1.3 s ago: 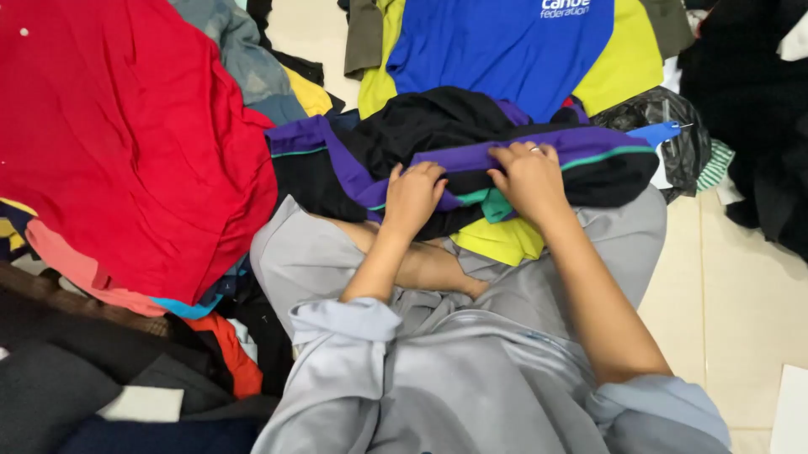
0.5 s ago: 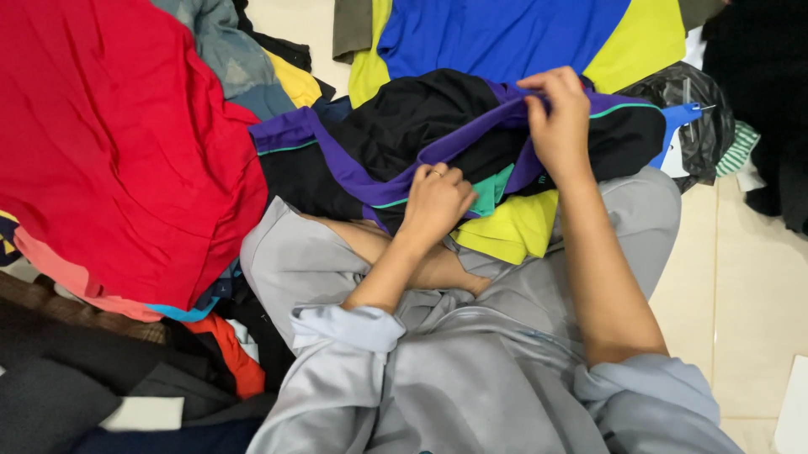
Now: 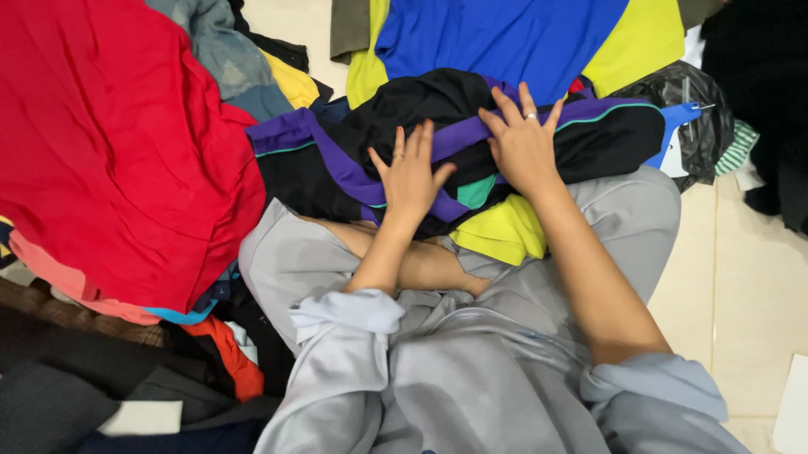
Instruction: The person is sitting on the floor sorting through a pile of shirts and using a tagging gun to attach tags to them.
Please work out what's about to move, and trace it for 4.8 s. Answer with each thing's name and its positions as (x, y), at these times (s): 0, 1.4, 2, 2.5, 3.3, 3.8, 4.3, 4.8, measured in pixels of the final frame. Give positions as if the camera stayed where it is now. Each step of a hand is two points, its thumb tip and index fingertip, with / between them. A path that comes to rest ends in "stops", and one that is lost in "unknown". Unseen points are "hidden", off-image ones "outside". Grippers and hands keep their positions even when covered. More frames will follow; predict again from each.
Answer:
black polo shirt with purple collar: (454, 136) (440, 140) (423, 154) stops
blue tagging gun: (675, 121) (675, 121) (675, 121) (716, 133) (787, 155) (756, 142) (537, 151) (538, 166)
black and white striped tag: hidden hidden hidden hidden (693, 128) (588, 109) (464, 149) (469, 151)
left hand: (450, 169)/(429, 122) (435, 183)/(428, 135) (647, 184)/(666, 159) (660, 137)/(666, 133) (690, 129)/(698, 123) (549, 119)/(586, 94) (460, 157)/(457, 134) (459, 164)/(466, 158)
right hand: (495, 142)/(483, 114) (448, 173)/(459, 134) (680, 143)/(721, 119) (689, 155)/(751, 137) (786, 180)/(797, 156) (755, 162)/(754, 135) (541, 163)/(537, 143) (555, 173)/(532, 162)

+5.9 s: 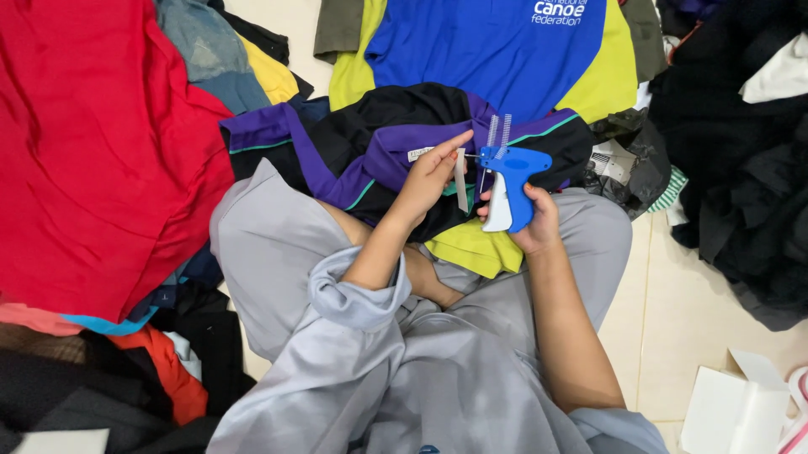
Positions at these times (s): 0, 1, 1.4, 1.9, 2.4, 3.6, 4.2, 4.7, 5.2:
black polo shirt with purple collar: (391, 149) (391, 149) (391, 149) (391, 149) (405, 142) stops
blue tagging gun: (511, 177) (501, 187) (496, 186) (481, 186) (473, 185) (489, 188) (488, 188) (496, 187) (501, 187)
left hand: (454, 157)/(470, 132) (469, 169)/(476, 154) (462, 181)/(464, 163) (423, 162)/(420, 141) (423, 159)/(420, 157) (457, 169)/(455, 164) (453, 166)/(453, 158) (468, 174)/(469, 163) (468, 174)/(473, 167)
right hand: (533, 185)/(495, 182) (517, 194)/(501, 193) (480, 189)/(488, 176) (462, 186)/(471, 176) (463, 194)/(470, 182) (478, 189)/(485, 181) (475, 192)/(483, 179) (490, 183)/(488, 179) (489, 179)/(475, 191)

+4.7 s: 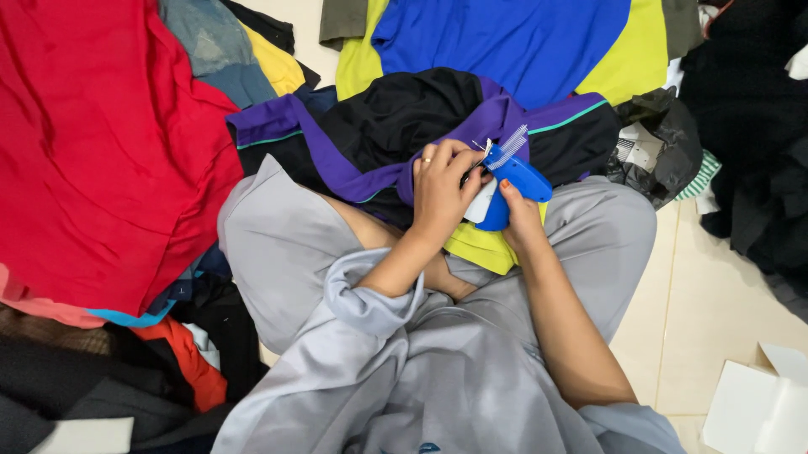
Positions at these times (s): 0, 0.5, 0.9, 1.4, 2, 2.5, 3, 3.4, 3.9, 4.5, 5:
black polo shirt with purple collar: (417, 132) (415, 133) (419, 131) (425, 145) (425, 145) (425, 145) (425, 145) (425, 145) (436, 144) (453, 144) (513, 18)
blue tagging gun: (511, 183) (516, 184) (510, 179) (524, 175) (520, 170) (735, 168) (663, 190) (647, 182) stops
black and white striped tag: hidden hidden hidden (434, 139) (445, 131) outside stops
left hand: (481, 171)/(482, 160) (481, 171)/(487, 164) (470, 153)/(470, 147) (436, 132)/(440, 118) (472, 143)/(481, 111) (644, 205)/(677, 157) (666, 221)/(679, 184) (605, 171)/(637, 133) (396, 181)/(384, 157) (402, 70)/(402, 60) outside
right hand: (505, 178)/(504, 175) (504, 175)/(490, 188) (496, 173)/(491, 172) (529, 167)/(501, 167) (498, 182)/(500, 162) (701, 195)/(777, 155) (645, 215)/(690, 184) (628, 162)/(655, 135) (554, 149)/(557, 135) (642, 124)/(638, 123) outside

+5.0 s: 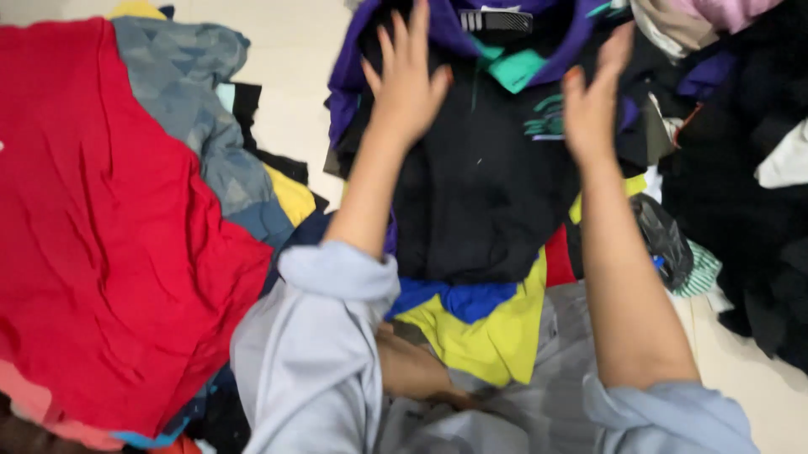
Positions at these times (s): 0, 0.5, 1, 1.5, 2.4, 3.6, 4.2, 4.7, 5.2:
black polo shirt with purple collar: (480, 145) (464, 136) (472, 112) (483, 127) (476, 135) (510, 115) stops
red polo shirt: (101, 227) (101, 227) (101, 227) (101, 227) (101, 227) (101, 227) (101, 227) (67, 223) (91, 215)
left hand: (447, 75)/(419, 5) (411, 159)/(415, 139) (415, 240)/(395, 197) (412, 198)/(423, 196) (456, 255)/(445, 224) (233, 165)/(225, 153) (241, 335)/(191, 298) (200, 323)/(186, 297) (226, 307)/(169, 271)
right hand: (572, 70)/(625, 28) (503, 156)/(507, 129) (501, 211)/(503, 231) (495, 220)/(478, 216) (504, 238)/(517, 207) unknown

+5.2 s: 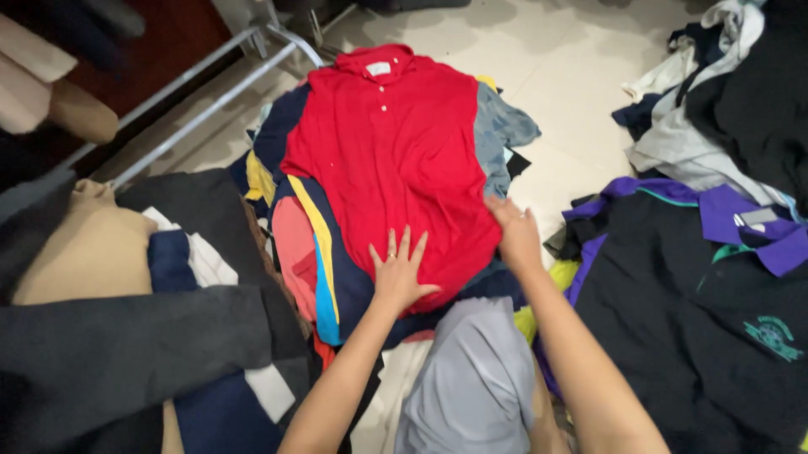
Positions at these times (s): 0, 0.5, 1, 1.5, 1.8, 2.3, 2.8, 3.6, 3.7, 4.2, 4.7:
red polo shirt: (401, 177) (492, 195) (557, 303) (562, 303) (560, 301) (549, 292) (563, 307) (575, 321) (581, 323) (734, 423) (683, 423)
grey-blue patterned shirt: (499, 136) (382, 202) (609, 203) (591, 187) (591, 187) (591, 187) (591, 187) (591, 187) (559, 214) hidden hidden
left hand: (435, 284)/(424, 236) (512, 282)/(524, 242) (570, 421)/(588, 398) (546, 255)/(539, 231) (497, 209)/(487, 185) (510, 230)/(510, 217) (509, 298)/(533, 276) (498, 312)/(508, 302) (491, 307)/(500, 291) (610, 314)/(656, 276) (679, 428)/(670, 380)
right hand: (489, 229)/(483, 202) (656, 256)/(649, 225) outside/(637, 405) (661, 448)/(624, 403) (656, 394)/(627, 349) (571, 246)/(572, 216) (572, 248)/(563, 204) (535, 269)/(537, 256) (562, 268)/(575, 256) outside (715, 450)/(744, 426)

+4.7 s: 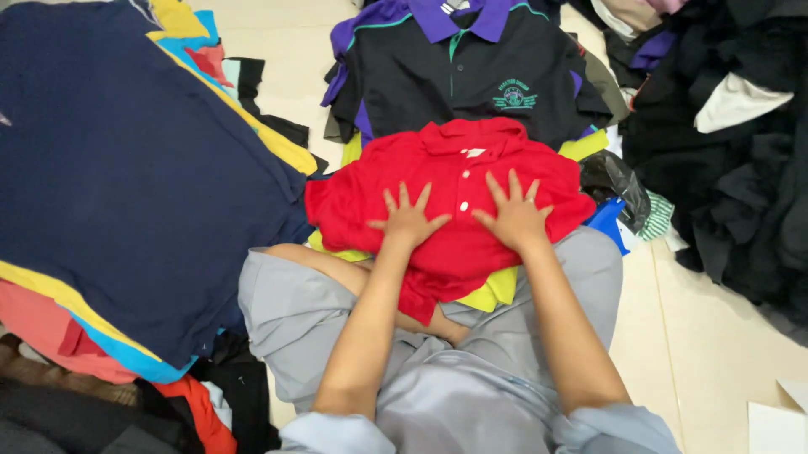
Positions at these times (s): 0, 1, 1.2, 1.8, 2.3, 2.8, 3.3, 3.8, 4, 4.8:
blue tagging gun: (609, 221) (609, 221) (609, 221) (609, 221) (599, 245) (599, 246) (631, 260) (587, 229) (492, 230) (488, 234)
black and white striped tag: hidden hidden hidden hidden hidden hidden (482, 207) (436, 217) (434, 218) (449, 226)
red polo shirt: (454, 208) (441, 226) (438, 229) (432, 235) stops
left hand: (448, 216)/(429, 183) (474, 244)/(477, 222) (468, 255)/(471, 237) (525, 241)/(539, 220) (583, 221)/(580, 212) (592, 224)/(586, 214) (476, 190)/(478, 179) (428, 203)/(425, 194) (426, 206)/(425, 196) (444, 211)/(445, 199)
right hand: (477, 212)/(487, 178) (473, 221)/(475, 195) (468, 233)/(470, 207) (605, 222)/(623, 194) (612, 256)/(635, 236) (614, 263)/(637, 228) (631, 272)/(661, 243) (580, 233)/(605, 206) (503, 228)/(489, 215) (487, 237)/(465, 222)

